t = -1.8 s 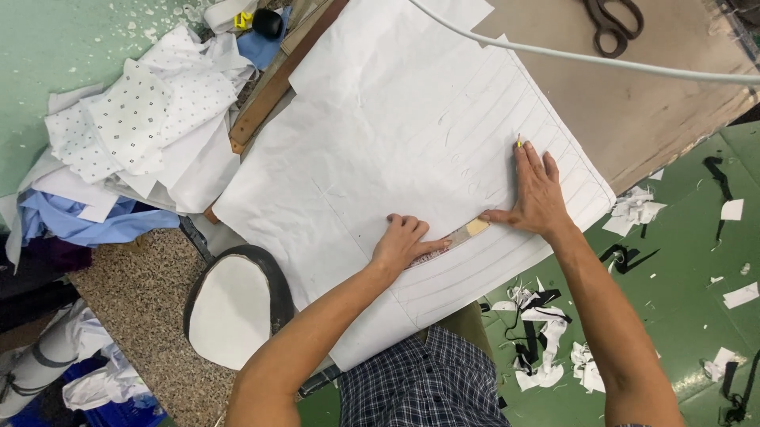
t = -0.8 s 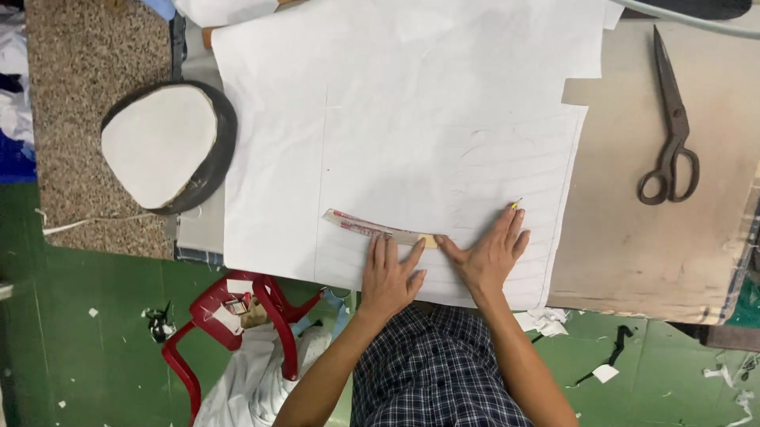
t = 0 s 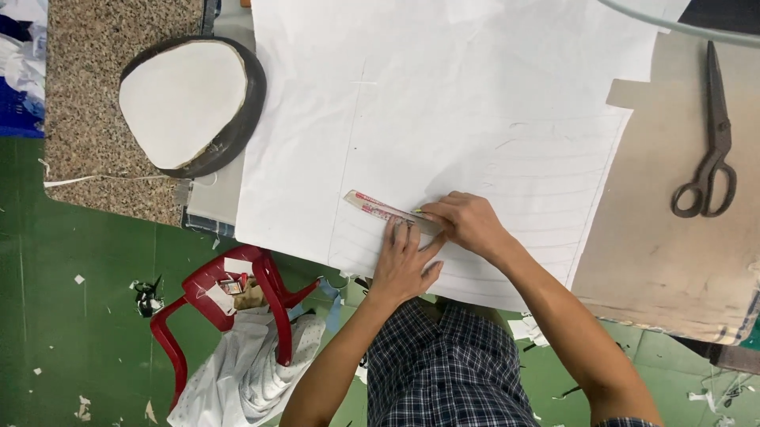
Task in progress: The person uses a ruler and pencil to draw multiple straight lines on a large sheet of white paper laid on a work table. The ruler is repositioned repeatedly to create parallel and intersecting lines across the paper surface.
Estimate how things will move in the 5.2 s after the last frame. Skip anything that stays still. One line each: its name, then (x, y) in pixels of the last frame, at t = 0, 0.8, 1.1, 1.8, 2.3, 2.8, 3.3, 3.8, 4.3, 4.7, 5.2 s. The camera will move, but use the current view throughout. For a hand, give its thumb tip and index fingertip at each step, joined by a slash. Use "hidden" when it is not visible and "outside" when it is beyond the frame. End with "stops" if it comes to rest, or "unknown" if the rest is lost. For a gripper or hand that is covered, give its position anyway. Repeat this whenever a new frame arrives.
curved ruler template: (395, 216) (395, 232) (373, 268) (336, 246) (408, 211) (378, 174) (377, 176) (415, 210) (416, 205) stops
short yellow pencil: (419, 212) (571, 225) (583, 222) (574, 205) (568, 201) (470, 204) (519, 197) (618, 216) (492, 215) (477, 214) (478, 214)
left hand: (441, 262)/(441, 235) (426, 270)/(423, 237) (383, 277)/(391, 266) (344, 244)/(351, 234) (422, 265)/(422, 224) (402, 217)/(386, 178) (397, 217)/(385, 180) (431, 252)/(423, 217) (436, 243)/(428, 206) stops
right hand: (425, 215)/(421, 213) (576, 243)/(568, 235) (567, 243)/(571, 230) (530, 227)/(559, 205) (528, 224)/(554, 202) (466, 225)/(464, 210) (508, 211)/(506, 205) (584, 232)/(602, 215) (485, 244)/(483, 220) (471, 245)/(466, 219) (471, 245)/(468, 220)

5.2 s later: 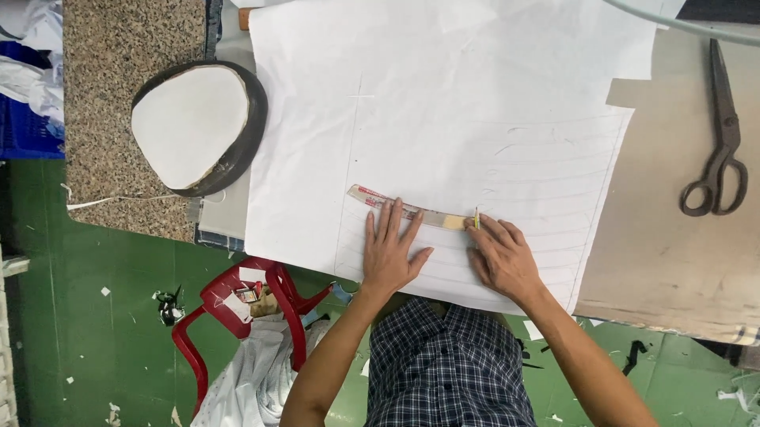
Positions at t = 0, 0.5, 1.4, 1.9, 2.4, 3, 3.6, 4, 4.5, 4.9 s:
short yellow pencil: (477, 218) (521, 210) (475, 221) (475, 221) (477, 220) (477, 220) (478, 220) (478, 220) (473, 218) (364, 185)
left hand: (433, 247)/(423, 211) (431, 246)/(419, 210) (431, 244)/(419, 210) (430, 263)/(417, 230) (421, 248)/(403, 208) (422, 245)/(408, 208) (421, 245)/(408, 208) (420, 244)/(407, 208) (412, 248)/(405, 210) (410, 248)/(399, 209)
right hand: (472, 249)/(468, 225) (510, 236)/(511, 210) (472, 250)/(463, 228) (471, 249)/(465, 228) (471, 248)/(465, 226) (475, 247)/(467, 226) (474, 247)/(468, 226) (475, 247)/(468, 226) (474, 244)/(467, 226) (371, 186)/(369, 179)

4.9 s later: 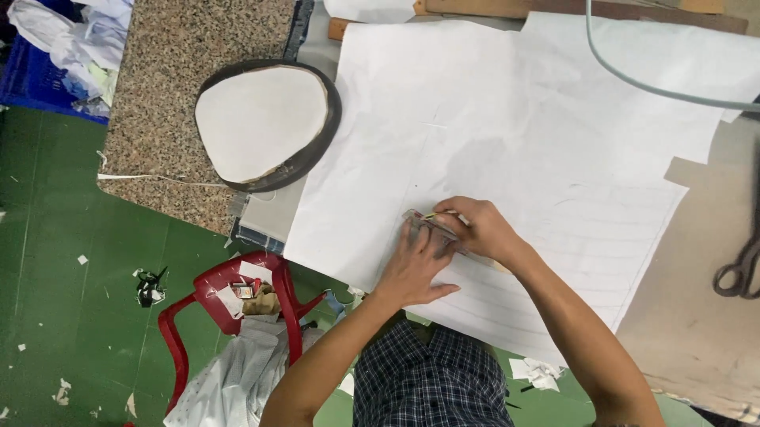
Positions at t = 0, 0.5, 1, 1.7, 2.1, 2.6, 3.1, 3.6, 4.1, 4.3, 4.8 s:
short yellow pencil: (430, 216) (407, 210) (412, 210) (418, 210) (478, 247) (442, 229) (407, 210) (430, 221) (454, 232) (521, 263) (535, 224)
right hand: (437, 219)/(435, 211) (406, 209)/(413, 208) (434, 203)/(441, 210) (431, 218)/(424, 216) (491, 257)/(487, 258) (430, 217)/(428, 222) (410, 211)/(416, 209) (443, 200)/(447, 205) (463, 237)/(460, 241) (533, 268)/(528, 273) (509, 263)/(533, 231)

